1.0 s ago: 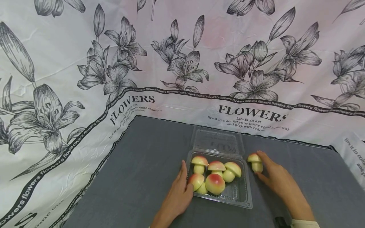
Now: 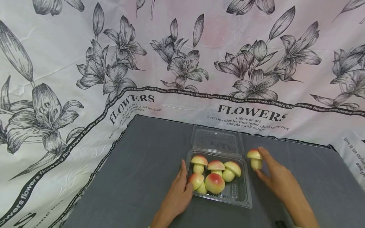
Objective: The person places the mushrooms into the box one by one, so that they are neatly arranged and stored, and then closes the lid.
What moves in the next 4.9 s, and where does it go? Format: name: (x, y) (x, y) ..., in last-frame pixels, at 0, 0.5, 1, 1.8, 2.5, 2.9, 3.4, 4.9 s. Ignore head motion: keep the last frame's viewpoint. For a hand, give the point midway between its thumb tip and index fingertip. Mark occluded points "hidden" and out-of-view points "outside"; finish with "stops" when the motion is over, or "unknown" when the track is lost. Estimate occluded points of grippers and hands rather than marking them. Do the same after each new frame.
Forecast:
yellow toy mushroom with red-tipped cap: (255, 159) (254, 157) (252, 158) (246, 165) (238, 174) (237, 177) (235, 181) (232, 182)
right hand: (259, 159) (258, 159) (257, 161) (250, 167) (242, 174) (239, 178) (240, 182) (238, 184)

